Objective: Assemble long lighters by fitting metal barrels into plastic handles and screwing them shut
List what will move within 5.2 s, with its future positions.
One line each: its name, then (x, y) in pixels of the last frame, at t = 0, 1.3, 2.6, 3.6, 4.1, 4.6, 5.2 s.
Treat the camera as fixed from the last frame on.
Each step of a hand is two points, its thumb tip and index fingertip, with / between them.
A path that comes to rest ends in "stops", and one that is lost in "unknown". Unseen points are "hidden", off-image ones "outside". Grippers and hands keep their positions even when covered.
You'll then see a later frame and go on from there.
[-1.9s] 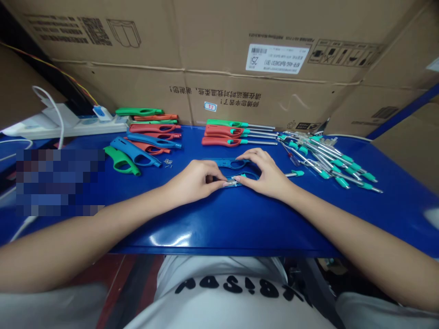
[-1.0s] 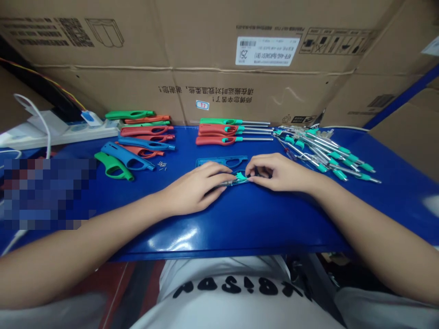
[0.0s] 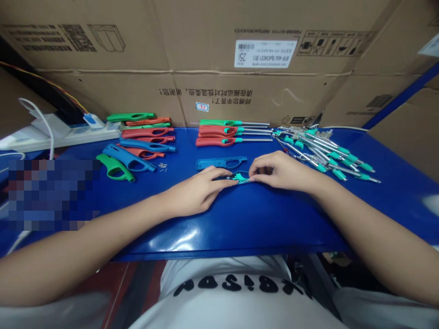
blue plastic handle cover half: (222, 164) (222, 164) (235, 155) (227, 181) (228, 181) (229, 174) (223, 172)
blue plastic handle base half: (233, 181) (231, 182) (231, 182) (227, 185) (228, 184) (229, 177) (223, 174)
metal lighter barrel with teal fittings: (252, 180) (250, 182) (268, 178) hidden hidden hidden hidden
left hand: (220, 189)/(241, 184) (218, 191)/(241, 186) (216, 173)/(226, 162) (220, 190)/(222, 178) (217, 187)/(221, 179) (222, 181)/(224, 173) (223, 165)/(214, 181)
right hand: (252, 178)/(252, 182) (249, 181)/(252, 185) (252, 161)/(256, 159) (242, 186)/(233, 173) (244, 186)/(234, 174) (243, 180)/(241, 177) (247, 168)/(239, 162)

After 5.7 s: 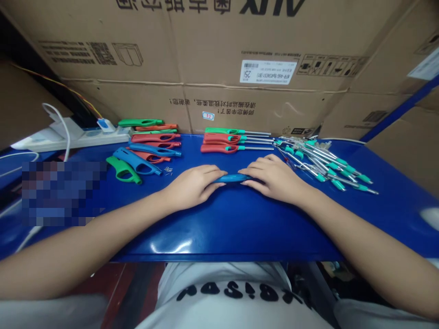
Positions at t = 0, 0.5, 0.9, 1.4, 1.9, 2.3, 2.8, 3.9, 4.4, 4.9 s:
blue plastic handle cover half: (230, 178) (222, 168) (222, 167) (228, 178) (228, 181) (227, 182) (231, 184) (237, 190) (235, 193) (239, 192)
blue plastic handle base half: (230, 181) (222, 171) (222, 170) (228, 181) (228, 184) (227, 184) (231, 188) (237, 194) (235, 196) (239, 195)
metal lighter barrel with teal fittings: hidden (258, 164) (259, 163) (252, 177) (252, 179) (251, 179) (279, 185) hidden (296, 183) (285, 184)
small red-handled screwdriver: hidden hidden hidden hidden hidden hidden hidden (204, 165) (193, 165) (214, 149)
tiny metal screw: hidden hidden hidden hidden hidden hidden hidden hidden (171, 177) (184, 166)
left hand: (223, 184)/(229, 176) (216, 174)/(220, 167) (215, 174)/(220, 165) (225, 185)/(229, 177) (225, 187)/(230, 182) (224, 187)/(229, 182) (222, 190)/(222, 175) (224, 198)/(235, 189) (225, 201)/(236, 189) (230, 199)/(239, 189)
right hand: (245, 182)/(240, 174) (267, 168)/(270, 159) (267, 166)/(267, 166) (248, 182)/(245, 178) (250, 182)/(247, 180) (248, 182)/(246, 181) (266, 170)/(272, 170) (207, 162)/(206, 166) (193, 163)/(195, 166) (213, 135)/(217, 146)

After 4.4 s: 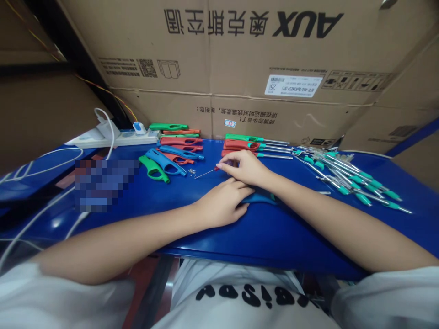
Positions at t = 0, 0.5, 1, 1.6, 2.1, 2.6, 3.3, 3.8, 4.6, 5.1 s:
blue plastic handle cover half: (257, 197) (260, 197) (265, 196) (265, 196) (265, 196) (265, 196) (260, 196) (257, 198) stops
blue plastic handle base half: (257, 201) (260, 200) (265, 200) (265, 200) (265, 200) (265, 200) (260, 200) stops
metal lighter barrel with teal fittings: (322, 193) (310, 193) (299, 193) (299, 193) (299, 193) (299, 193) (326, 193) (321, 193) stops
small red-handled screwdriver: (217, 168) (240, 155) (276, 156) (276, 158) (277, 158) (277, 163) (268, 163) (260, 170) (258, 173) (259, 173)
tiny metal screw: (196, 178) (212, 169) (249, 176) (248, 177) (248, 179) (252, 187) hidden hidden hidden hidden
left hand: (246, 205)/(257, 194) (251, 203)/(260, 194) (252, 187)/(252, 174) (250, 182)/(249, 183) (250, 181)/(249, 183) (255, 191)/(251, 192) (256, 210)/(259, 178) (251, 205)/(255, 191) (254, 210)/(252, 201) (254, 208)/(251, 200)
right hand: (217, 167)/(218, 169) (242, 142)/(243, 152) (282, 136)/(281, 152) (283, 135)/(282, 153) (282, 136)/(281, 154) (275, 147)/(274, 147) (262, 163)/(265, 143) (255, 171)/(255, 148) (257, 181)/(250, 152) (258, 180)/(252, 148)

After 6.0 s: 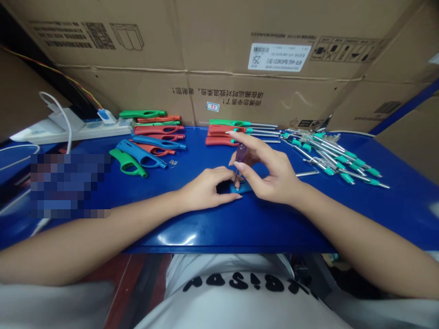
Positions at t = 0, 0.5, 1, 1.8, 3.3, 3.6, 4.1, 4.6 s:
right hand: (241, 169)/(229, 135) (241, 171)/(228, 135) (242, 171)/(227, 139) (235, 169)/(226, 146) (237, 161)/(232, 146) (240, 156)/(230, 145) (238, 160)/(232, 149) (245, 157)/(225, 149)

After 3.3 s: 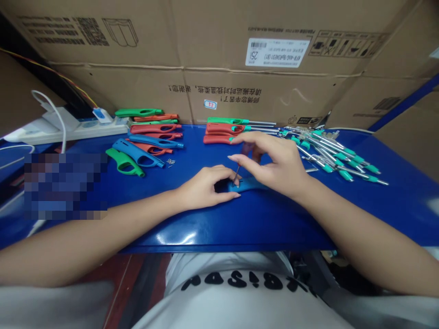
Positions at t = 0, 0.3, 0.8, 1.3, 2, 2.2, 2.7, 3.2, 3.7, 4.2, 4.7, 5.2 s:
metal lighter barrel with teal fittings: (310, 170) (311, 170) (312, 170) (310, 170) (309, 170) (309, 171) (302, 158) (299, 159) (301, 158) (306, 158) (311, 163) (304, 162)
small red-handled screwdriver: (241, 161) (239, 162) (242, 162) (236, 164) (242, 163) (237, 165) (238, 167) (236, 167) (239, 168) (240, 170) (239, 174) (238, 169)
right hand: (234, 159)/(229, 144) (237, 154)/(227, 143) (235, 159)/(229, 147) (242, 155)/(222, 147) (233, 166)/(231, 157) (237, 161)/(224, 151) (238, 157)/(222, 145) (238, 160)/(219, 150) (239, 161)/(218, 151) (239, 163)/(223, 156) (239, 166)/(226, 169) (243, 163)/(219, 155)

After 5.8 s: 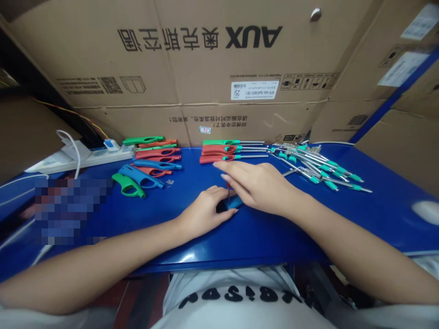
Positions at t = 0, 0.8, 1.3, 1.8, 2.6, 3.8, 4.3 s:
blue plastic handle cover half: (235, 202) (233, 202) (228, 188) (217, 154) stops
blue plastic handle base half: (235, 205) (233, 205) (228, 192) (217, 157) stops
metal lighter barrel with teal fittings: (289, 173) (282, 170) (270, 182) (252, 149) stops
left hand: (236, 210)/(237, 201) (234, 208)/(237, 200) (212, 195)/(217, 186) (203, 158)/(209, 151) (209, 158)/(207, 152) stops
right hand: (228, 179)/(215, 169) (218, 180)/(215, 174) (270, 141)/(274, 143) (290, 145)/(294, 151) (287, 146)/(293, 150) (275, 157)/(279, 161) (277, 160)/(281, 162)

